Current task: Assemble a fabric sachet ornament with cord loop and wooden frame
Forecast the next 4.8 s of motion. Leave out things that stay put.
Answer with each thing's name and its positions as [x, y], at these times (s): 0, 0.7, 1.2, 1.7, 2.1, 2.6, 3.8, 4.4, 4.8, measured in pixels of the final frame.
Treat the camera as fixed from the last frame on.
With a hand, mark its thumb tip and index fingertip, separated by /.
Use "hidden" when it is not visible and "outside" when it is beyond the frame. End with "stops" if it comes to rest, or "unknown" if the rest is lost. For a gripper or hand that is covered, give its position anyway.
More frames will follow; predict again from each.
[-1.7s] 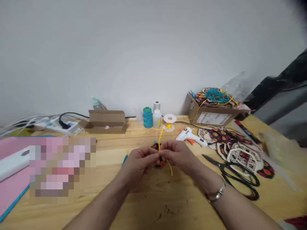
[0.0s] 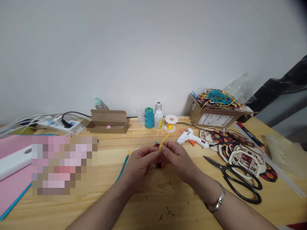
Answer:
left hand: [161, 151]/[162, 155] [163, 152]/[165, 158] [162, 152]/[162, 158] [160, 152]/[163, 155] [164, 156]/[167, 163] [162, 155]/[159, 147] [162, 157]/[165, 157] [161, 155]/[160, 158] [159, 152]/[159, 157]
right hand: [159, 146]/[160, 152] [162, 146]/[166, 153] [161, 151]/[164, 155] [166, 146]/[167, 152] [163, 149]/[165, 153] [163, 150]/[166, 155] [162, 153]/[163, 156] [159, 154]/[163, 156] [157, 152]/[160, 153]

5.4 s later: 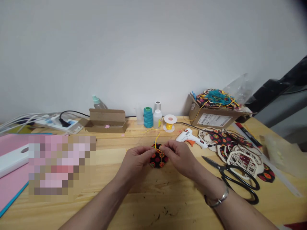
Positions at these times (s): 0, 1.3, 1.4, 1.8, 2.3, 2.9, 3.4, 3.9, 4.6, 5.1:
left hand: [157, 150]/[159, 151] [161, 152]/[161, 156] [161, 152]/[161, 156] [161, 153]/[163, 158] [161, 152]/[161, 158] [162, 158]/[166, 162] [161, 155]/[158, 144] [161, 153]/[163, 156] [161, 155]/[160, 159] [156, 149]/[156, 152]
right hand: [160, 147]/[163, 156] [158, 150]/[162, 154] [159, 150]/[163, 154] [160, 148]/[164, 153] [160, 151]/[162, 154] [161, 149]/[164, 152] [161, 150]/[164, 155] [160, 153]/[162, 156] [159, 155]/[162, 156] [162, 149]/[163, 155]

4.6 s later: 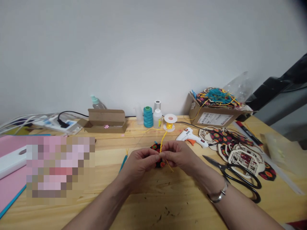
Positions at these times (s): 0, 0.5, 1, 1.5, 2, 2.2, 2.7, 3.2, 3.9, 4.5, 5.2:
left hand: [162, 155]/[160, 159] [157, 149]/[157, 152] [156, 149]/[156, 150] [159, 151]/[160, 154] [161, 153]/[164, 158] [162, 155]/[164, 162] [161, 155]/[164, 159] [161, 153]/[163, 161] [160, 159]/[165, 163] [163, 156]/[161, 146] [159, 155]/[163, 158]
right hand: [159, 155]/[163, 156] [163, 149]/[164, 155] [156, 163]/[155, 166] [159, 148]/[158, 155] [161, 150]/[163, 155] [161, 149]/[162, 155] [160, 151]/[161, 156] [161, 152]/[163, 157] [162, 147]/[164, 152] [161, 150]/[161, 155] [160, 152]/[162, 155]

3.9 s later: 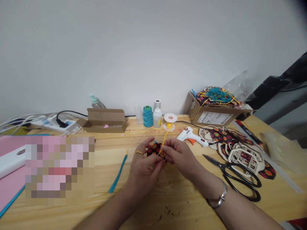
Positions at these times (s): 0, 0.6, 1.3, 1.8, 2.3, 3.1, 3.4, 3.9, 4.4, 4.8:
yellow cord: [161, 148] [160, 148] [160, 148] [159, 149] [160, 150] [155, 147] [156, 149] [157, 147] [162, 148] [160, 148]
left hand: [160, 159]/[165, 163] [163, 156]/[161, 146] [159, 154]/[163, 157] [160, 155]/[162, 157] [160, 155]/[161, 158] [156, 149]/[159, 151] [157, 149]/[158, 150] [159, 150]/[159, 153] [162, 155]/[162, 162] [161, 154]/[161, 161]
right hand: [162, 147]/[164, 151] [161, 150]/[161, 155] [160, 151]/[162, 155] [161, 151]/[161, 156] [158, 152]/[162, 155] [164, 150]/[162, 154] [157, 166]/[155, 164] [161, 147]/[159, 152] [160, 151]/[162, 155] [158, 153]/[160, 153]

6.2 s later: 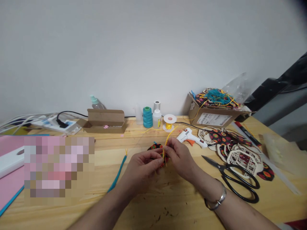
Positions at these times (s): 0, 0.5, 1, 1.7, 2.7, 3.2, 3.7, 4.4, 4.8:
yellow cord: [164, 151] [162, 151] [162, 150] [163, 149] [160, 150] [160, 151] [156, 149] [154, 150] [158, 150]
left hand: [164, 159]/[163, 164] [166, 163]/[162, 161] [162, 162]/[167, 165] [159, 163]/[162, 163] [160, 156]/[162, 158] [160, 156]/[160, 160] [156, 150]/[158, 154] [155, 149]/[155, 151] [159, 153]/[159, 156]
right hand: [166, 146]/[168, 151] [163, 150]/[165, 154] [163, 149]/[165, 154] [163, 149]/[165, 154] [160, 153]/[163, 157] [158, 155]/[162, 158] [163, 149]/[163, 154] [156, 168]/[156, 171] [159, 147]/[159, 155]

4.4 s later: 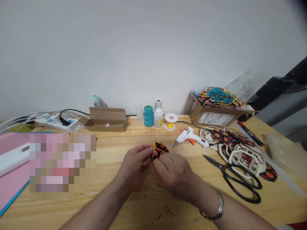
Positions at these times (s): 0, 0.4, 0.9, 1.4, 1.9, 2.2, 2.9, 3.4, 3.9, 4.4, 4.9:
yellow cord: [155, 148] [159, 148] [162, 150] [162, 149] [162, 148] [162, 148] [163, 149] [164, 148] [162, 149] stops
left hand: [156, 147]/[156, 150] [160, 151]/[160, 154] [162, 153]/[162, 158] [162, 152]/[162, 158] [162, 153]/[162, 157] [162, 153]/[162, 157] [158, 150]/[159, 153] [159, 158]/[165, 159] [163, 158]/[162, 145] [162, 155]/[165, 157] [161, 156]/[161, 159]
right hand: [157, 166]/[157, 169] [160, 146]/[160, 153] [161, 146]/[163, 154] [161, 152]/[163, 154] [163, 150]/[164, 155] [162, 152]/[163, 155] [166, 149]/[167, 153] [162, 148]/[166, 152] [163, 152]/[165, 156] [162, 153]/[164, 157] [160, 153]/[164, 156]

